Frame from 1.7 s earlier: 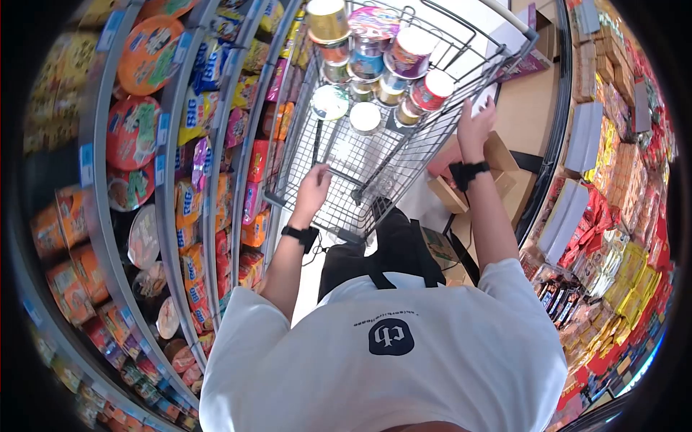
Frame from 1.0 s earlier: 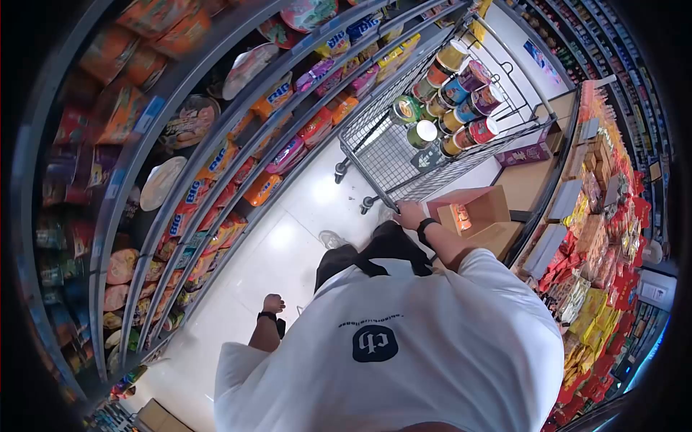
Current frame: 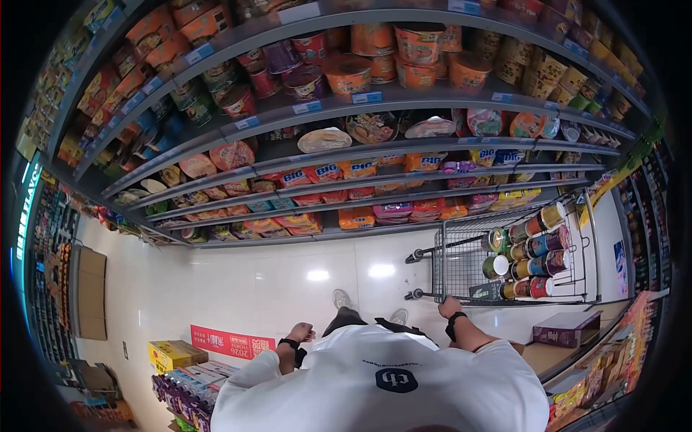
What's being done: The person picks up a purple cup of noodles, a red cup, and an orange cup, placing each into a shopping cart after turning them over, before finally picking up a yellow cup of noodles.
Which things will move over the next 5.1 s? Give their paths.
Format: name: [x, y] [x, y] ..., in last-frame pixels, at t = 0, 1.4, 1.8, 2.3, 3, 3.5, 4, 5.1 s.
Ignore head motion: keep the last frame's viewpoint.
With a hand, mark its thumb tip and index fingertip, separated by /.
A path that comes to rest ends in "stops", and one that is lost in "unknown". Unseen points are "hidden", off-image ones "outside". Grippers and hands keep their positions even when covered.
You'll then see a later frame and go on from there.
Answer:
wire shopping cart: [503, 257] [284, 117] stops
left hand: [312, 325]/[314, 327] [257, 198]/[259, 195] [229, 125]/[225, 118] [234, 118]/[227, 111] [258, 117]/[253, 108] [269, 115]/[266, 106] [296, 99]/[286, 90] [233, 113]/[213, 96]
right hand: [442, 305]/[447, 299] [344, 143]/[343, 138] [269, 112]/[267, 104] [273, 103]/[274, 92] [293, 99]/[294, 88] [305, 99]/[311, 85] [301, 103]/[309, 88] [236, 110]/[247, 85]

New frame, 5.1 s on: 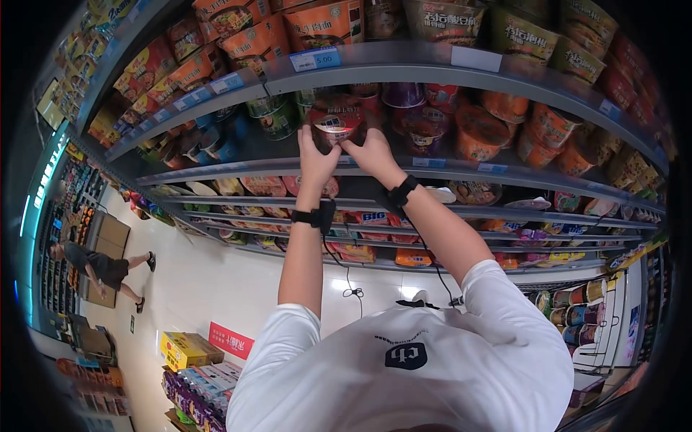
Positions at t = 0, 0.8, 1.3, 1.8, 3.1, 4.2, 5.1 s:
red noodle cup: [334, 120] [456, 248] [516, 299] [563, 343] [588, 352] [582, 348] [585, 347]
left hand: [339, 148]/[312, 117] [449, 256]/[444, 225] [508, 296]/[508, 265] [559, 333]/[558, 314] [587, 352]/[594, 335] [593, 337]/[594, 335] [590, 332]/[591, 328]
right hand: [344, 145]/[360, 114] [465, 251]/[472, 236] [516, 307]/[533, 287] [576, 350]/[579, 331] [582, 358]/[593, 356] [586, 354]/[592, 349] [571, 354]/[594, 353]

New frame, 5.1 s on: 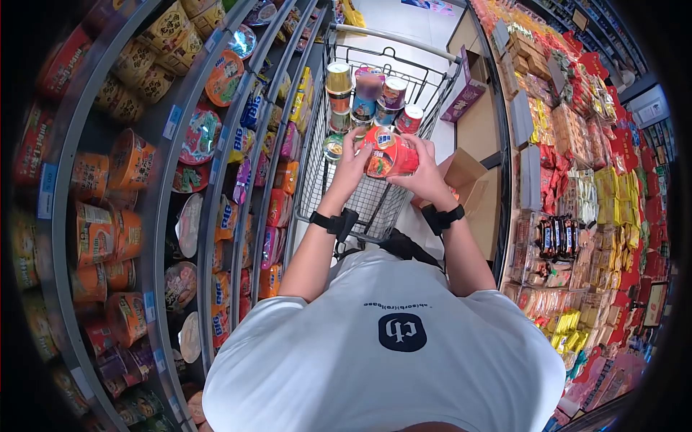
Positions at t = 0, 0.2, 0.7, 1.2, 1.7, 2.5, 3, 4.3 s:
red noodle cup: [389, 153] [395, 145] [410, 122] [408, 122] [413, 120] [420, 100] [416, 102] [422, 97]
left hand: [369, 143]/[366, 131] [388, 140]/[372, 122] [407, 120]/[394, 103] [405, 116]/[393, 105] [397, 110]/[405, 117] [414, 112]/[413, 115] [414, 117]/[405, 117] [429, 103]/[416, 94]
right hand: [391, 181]/[406, 134] [395, 168]/[406, 123] [424, 129]/[424, 112] [418, 123]/[417, 113] [427, 126]/[421, 105] [425, 104]/[424, 78] [421, 106]/[418, 84] [431, 111]/[438, 93]

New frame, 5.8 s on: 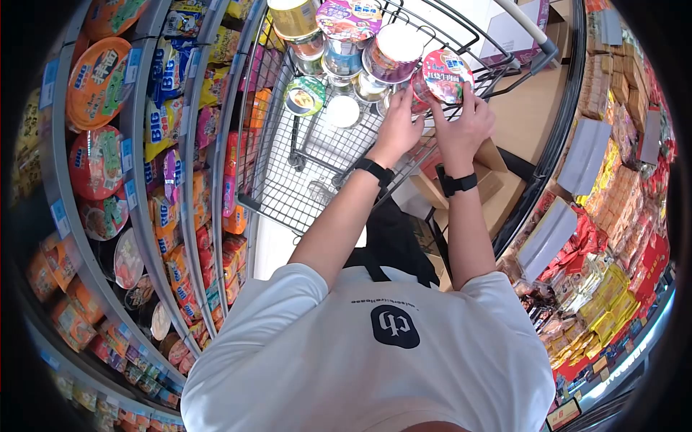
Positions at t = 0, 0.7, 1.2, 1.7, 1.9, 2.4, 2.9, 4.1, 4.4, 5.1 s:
wire shopping cart: [346, 119] [346, 119] [346, 118] [362, 90] [366, 77] [379, 43] [384, 32] [380, 38] [383, 25] [383, 25]
red noodle cup: [444, 79] outside stops
left hand: [422, 118]/[407, 85] [307, 173]/[302, 160] [263, 204]/[253, 187] [281, 177]/[279, 164] [286, 158]/[292, 147] [315, 169]/[313, 152] [311, 305]/[311, 308] [291, 306]/[296, 307] [249, 311]/[251, 305] [135, 361]/[130, 362]
right hand: [434, 103]/[466, 84] [413, 155]/[441, 146] [390, 165]/[401, 152] [419, 122]/[425, 111] [429, 103]/[435, 93] [440, 79]/[438, 69] [435, 120]/[444, 95] [288, 216]/[276, 196] [203, 242]/[190, 235] [123, 354]/[111, 346]

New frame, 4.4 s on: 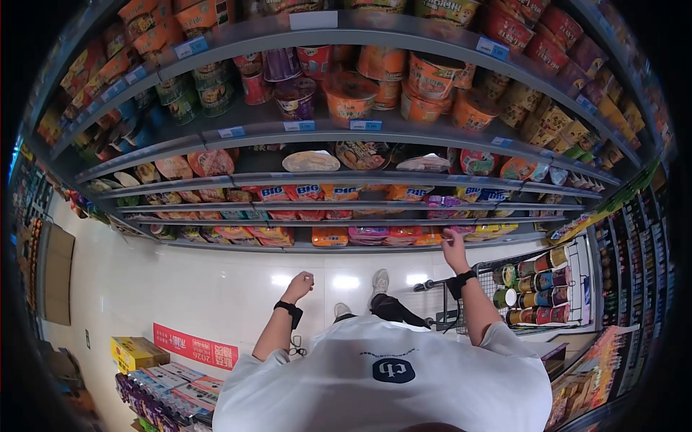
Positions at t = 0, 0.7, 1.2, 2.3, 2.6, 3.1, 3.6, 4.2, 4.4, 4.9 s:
orange noodle bowl: [350, 96] [350, 96] [353, 90] [379, 169] [409, 200] [458, 217] [479, 231] [517, 254] [527, 260] [531, 259]
left hand: [312, 277]/[312, 278] [340, 121]/[322, 104] [349, 104]/[328, 93] [374, 181]/[353, 151] [405, 204]/[391, 181] [463, 224]/[444, 191] [490, 245]/[465, 212] [525, 264]/[503, 229] [538, 271]/[520, 239] [535, 265]/[520, 237]
right hand: [442, 241]/[445, 231] [389, 122]/[394, 109] [358, 107]/[373, 112] [397, 176]/[398, 156] [439, 206]/[439, 188] [482, 227]/[488, 204] [502, 243]/[501, 217] [538, 264]/[533, 241] [551, 271]/[546, 251] [546, 270]/[548, 252]

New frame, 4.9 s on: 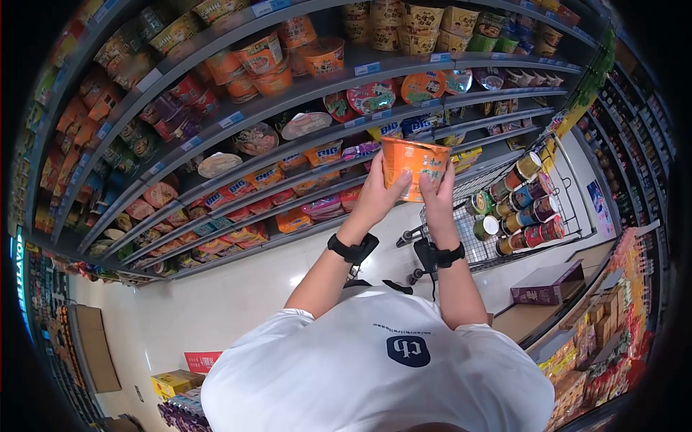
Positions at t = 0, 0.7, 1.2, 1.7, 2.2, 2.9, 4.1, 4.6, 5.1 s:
orange noodle bowl: [414, 170] [383, 154] [409, 187] [459, 214] [501, 236] [504, 232] [495, 215] [490, 225] [497, 228]
left hand: [407, 172]/[387, 150] [371, 153]/[371, 142] [393, 173]/[405, 169] [438, 246]/[450, 174] [478, 264]/[485, 203] [494, 233]/[495, 210] [488, 220]/[497, 201] [484, 226]/[486, 215] [500, 217]/[503, 220]
right hand: [425, 174]/[439, 153] [388, 158]/[407, 144] [422, 198]/[436, 186] [435, 244]/[487, 226] [473, 258]/[537, 246] [496, 245]/[518, 235] [507, 220]/[501, 220] [494, 229]/[495, 234] [504, 231]/[501, 233]

